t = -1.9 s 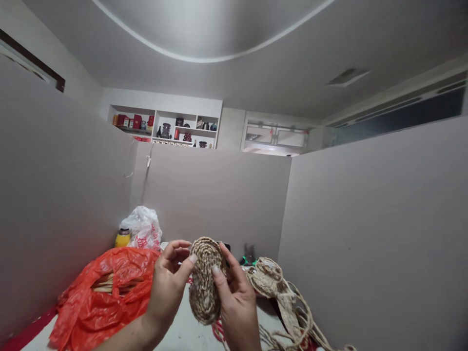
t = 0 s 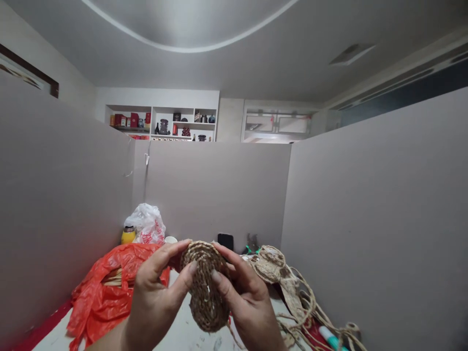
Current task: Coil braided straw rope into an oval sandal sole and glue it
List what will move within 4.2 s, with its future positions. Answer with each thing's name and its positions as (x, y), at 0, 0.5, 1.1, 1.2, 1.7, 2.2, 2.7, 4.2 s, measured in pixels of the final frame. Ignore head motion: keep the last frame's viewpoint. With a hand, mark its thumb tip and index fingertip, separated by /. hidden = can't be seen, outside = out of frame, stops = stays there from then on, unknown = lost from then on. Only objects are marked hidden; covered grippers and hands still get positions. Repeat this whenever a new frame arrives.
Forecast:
oval coiled straw sole: (205, 286) (198, 290) (206, 293) (206, 295) (203, 310) (203, 313) (200, 303) (206, 311)
loose braided straw rope: hidden hidden (233, 320) (235, 316) (241, 336) hidden hidden hidden
left hand: (193, 268)/(190, 244) (192, 261)/(188, 240) (211, 273)/(215, 270) (213, 276)/(216, 275) (213, 289)/(212, 269) (209, 297)/(211, 273) (203, 280)/(202, 259) (200, 275)/(201, 278)
right hand: (216, 273)/(214, 248) (209, 280)/(209, 252) (229, 265)/(223, 253) (228, 266)/(221, 261) (230, 284)/(224, 276) (226, 301)/(226, 284) (219, 292)/(229, 259) (207, 294)/(200, 292)

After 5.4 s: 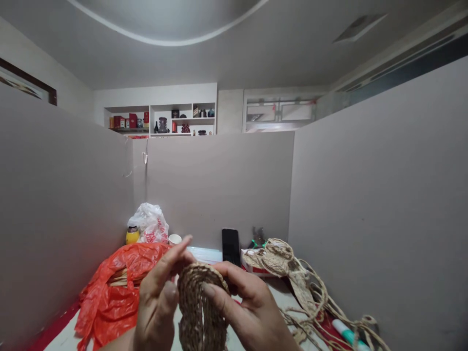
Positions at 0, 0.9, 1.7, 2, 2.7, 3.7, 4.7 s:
oval coiled straw sole: (203, 307) hidden (193, 287) (192, 289) (192, 276) (182, 283) (168, 262)
loose braided straw rope: hidden hidden (222, 321) (227, 322) (227, 323) hidden (202, 281)
left hand: (172, 278)/(185, 246) (194, 257)/(189, 240) (204, 269)/(206, 259) (203, 268)/(204, 262) (198, 256)/(198, 250) (188, 258)/(193, 250) (169, 240)/(172, 233)

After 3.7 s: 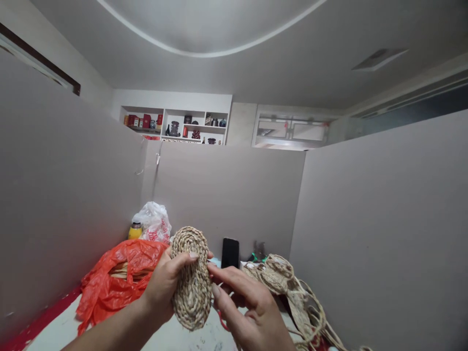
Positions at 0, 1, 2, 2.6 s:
oval coiled straw sole: (191, 278) (177, 257) (170, 248) (182, 245)
loose braided straw rope: hidden (207, 281) (191, 289) (225, 261)
left hand: (199, 255)/(203, 249) (180, 237)/(182, 231) (172, 233)/(172, 224) (187, 236)/(188, 228)
right hand: (214, 287)/(202, 268) (209, 288)/(205, 289) (192, 302)/(184, 272) (235, 272)/(228, 267)

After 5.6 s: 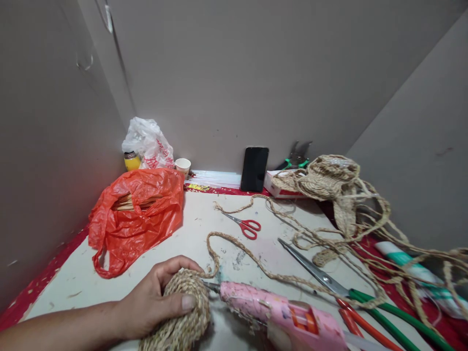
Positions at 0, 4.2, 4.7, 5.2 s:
oval coiled straw sole: (180, 312) (126, 298) (108, 348) (137, 328)
loose braided straw rope: (238, 245) (238, 245) (213, 234) (216, 234)
left hand: (193, 302)/(199, 279) (148, 268)/(154, 238) (132, 327)/(151, 271) (157, 299)/(167, 247)

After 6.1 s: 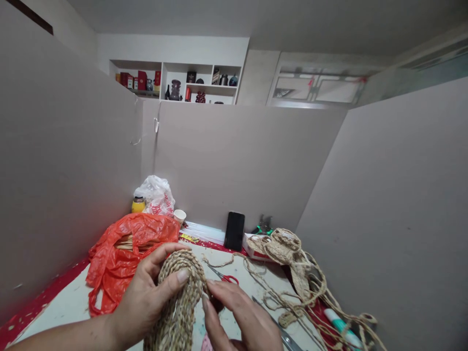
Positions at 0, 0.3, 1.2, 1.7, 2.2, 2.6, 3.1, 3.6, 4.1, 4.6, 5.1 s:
oval coiled straw sole: (176, 300) (179, 298) (188, 294) (192, 295) (192, 297) (192, 299) (192, 305) (192, 301) (195, 282) stops
loose braided straw rope: (206, 292) (208, 291) (213, 316) (216, 330) (218, 337) (223, 344) outside outside hidden hidden hidden
left hand: (187, 271)/(187, 252) (189, 267)/(187, 249) (194, 258)/(189, 242) (198, 259)/(191, 244) (199, 264)/(194, 247) (198, 277)/(192, 250) (208, 293)/(199, 251) (205, 275)/(192, 245) (195, 268)/(186, 229) (180, 248)/(183, 227) (180, 244)/(185, 230)
right hand: (216, 301)/(207, 289) (215, 301)/(207, 283) (214, 296)/(209, 284) (214, 284)/(213, 284) (214, 291)/(213, 297) (213, 292)/(215, 302) (213, 296)/(216, 306) (211, 283)/(215, 291) (208, 291)/(215, 283) unknown

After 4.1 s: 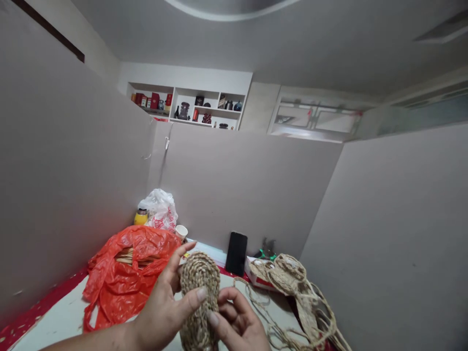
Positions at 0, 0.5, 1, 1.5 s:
left hand: (201, 287)/(193, 246) (188, 264)/(190, 243) (188, 261)/(192, 246) (211, 293)/(220, 292)

